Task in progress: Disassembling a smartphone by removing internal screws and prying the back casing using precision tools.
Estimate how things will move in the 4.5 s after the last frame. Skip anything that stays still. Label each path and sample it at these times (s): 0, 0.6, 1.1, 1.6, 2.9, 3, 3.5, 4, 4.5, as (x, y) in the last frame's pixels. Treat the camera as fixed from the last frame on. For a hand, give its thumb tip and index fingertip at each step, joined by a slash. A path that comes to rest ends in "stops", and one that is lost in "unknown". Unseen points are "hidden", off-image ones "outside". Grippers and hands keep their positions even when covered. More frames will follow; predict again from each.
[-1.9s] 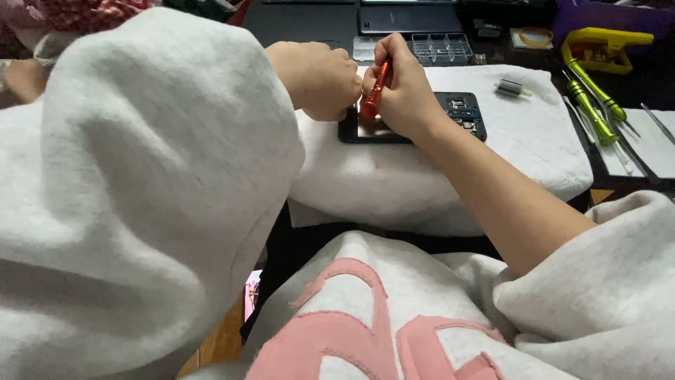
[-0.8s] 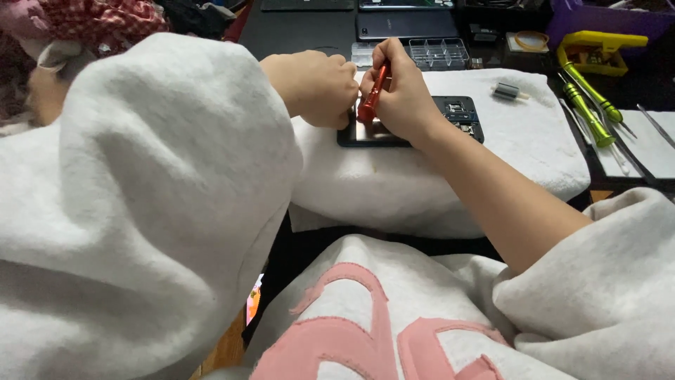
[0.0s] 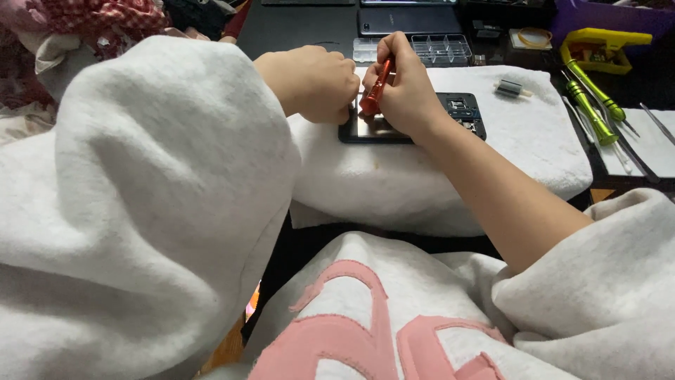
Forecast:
left hand: (339, 110)/(328, 102) (338, 110)/(326, 105) (340, 109)/(331, 96) (333, 109)/(329, 106) (335, 112)/(326, 106) (333, 112)/(326, 105) (337, 113)/(330, 105) (331, 103)/(324, 95) (328, 87)/(326, 86)
right hand: (370, 78)/(379, 61) (371, 81)/(382, 62) (372, 80)/(383, 61) (373, 80)/(382, 61) (371, 78)/(382, 61) (373, 79)/(383, 60) (373, 80)/(383, 62) (369, 78)/(381, 61) (348, 80)/(369, 65)

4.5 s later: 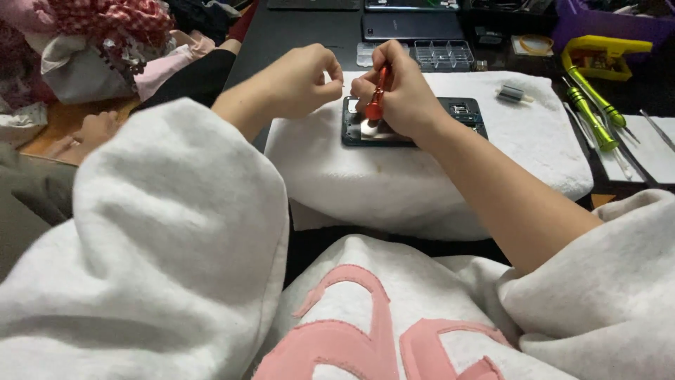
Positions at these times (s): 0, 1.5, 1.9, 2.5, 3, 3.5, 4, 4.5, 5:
red precision screwdriver: (379, 93) (465, 21) (398, 43) (383, 38) (383, 35) (361, 35) stops
left hand: (335, 90)/(333, 89) (331, 97)/(343, 96) (334, 103)/(342, 100) (347, 105)/(344, 99) (337, 102)/(344, 98) (334, 104)/(342, 101) (335, 105)/(344, 101) (351, 111)/(347, 101) (351, 112)/(347, 104)
right hand: (354, 83)/(376, 68) (442, 2)/(429, 12) (375, 30)/(363, 83) (358, 52)/(370, 53) (355, 54)/(368, 53) (341, 63)/(356, 61) (350, 76)/(355, 71) (339, 51)/(351, 80) (351, 78)/(358, 71)

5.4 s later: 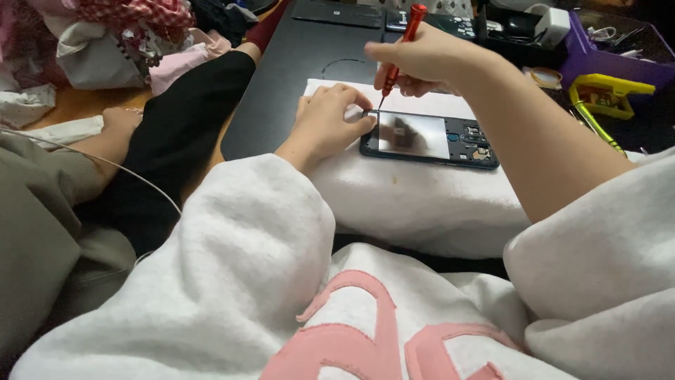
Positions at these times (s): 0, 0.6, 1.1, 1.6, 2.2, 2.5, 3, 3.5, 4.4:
red precision screwdriver: (401, 55) (389, 50) (393, 55) (384, 58) (400, 49) (408, 55) (409, 59) stops
left hand: (373, 122)/(369, 113) (370, 124)/(368, 114) (375, 112)/(378, 109) (376, 107)/(376, 108) (363, 115)/(363, 101) (364, 118)/(361, 95) (365, 119)/(366, 103) (366, 120)/(369, 114) (364, 122)/(370, 119)
right hand: (367, 54)/(381, 87) (377, 88)/(383, 79) (376, 87)/(378, 93) (366, 83)/(378, 65) (386, 73)/(383, 76) (377, 46)/(386, 86) (381, 91)/(393, 87) (377, 48)/(387, 93) (376, 58)/(388, 95)

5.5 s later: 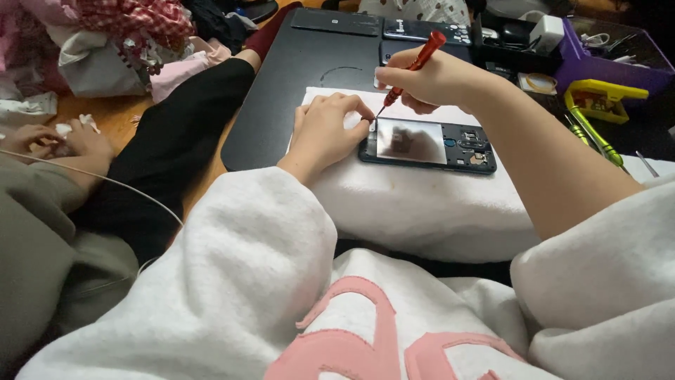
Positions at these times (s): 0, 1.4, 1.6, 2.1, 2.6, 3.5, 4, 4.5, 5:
red precision screwdriver: (409, 72) (399, 99) (388, 103) (376, 103) (368, 117) (368, 115) (368, 117) (410, 91) (462, 70)
right hand: (382, 79)/(382, 94) (392, 118)/(382, 103) (388, 121)/(379, 109) (382, 122)/(370, 113) (383, 131)/(368, 107) (383, 124)/(373, 104) (382, 123)/(371, 104) (412, 103)/(405, 76) (455, 80)/(459, 61)

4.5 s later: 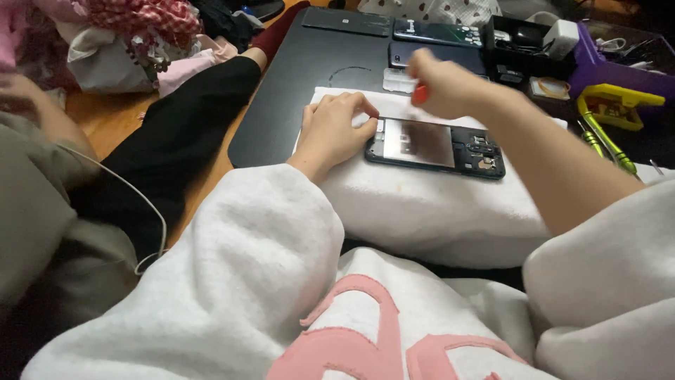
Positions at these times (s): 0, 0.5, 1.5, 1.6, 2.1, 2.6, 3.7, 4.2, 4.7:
red precision screwdriver: (421, 91) (474, 70) (412, 68) (410, 69) (408, 68) (386, 63) (383, 61) (392, 57) (407, 68)
left hand: (371, 125)/(373, 120) (363, 119)/(373, 114) (366, 128)/(373, 100) (365, 127)/(373, 100) (366, 126)/(375, 102) (363, 128)/(369, 123) (376, 114)/(374, 116) (360, 120)/(365, 108) (369, 124)/(365, 111)
right hand: (422, 102)/(416, 75) (466, 80)/(471, 61) (394, 72)/(392, 84) (393, 72)/(391, 84) (391, 74)/(391, 84) (362, 79)/(378, 86) (368, 84)/(386, 79) (379, 81)/(392, 88) (377, 58)/(384, 100)

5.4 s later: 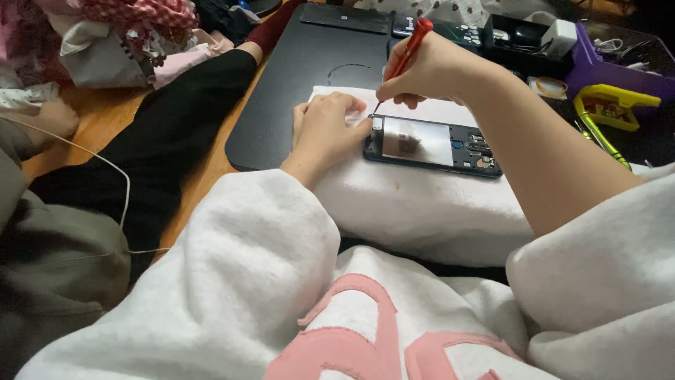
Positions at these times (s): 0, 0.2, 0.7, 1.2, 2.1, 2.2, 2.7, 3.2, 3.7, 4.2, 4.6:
right hand: (380, 101)/(388, 91) (389, 98)/(382, 92) (375, 72)/(403, 98) (387, 104)/(381, 107) (392, 106)/(381, 109) (380, 104)/(382, 112) (381, 96)/(390, 98) (379, 99)/(380, 113) (384, 91)/(391, 95) (397, 106)/(383, 109) (382, 85)/(386, 91)

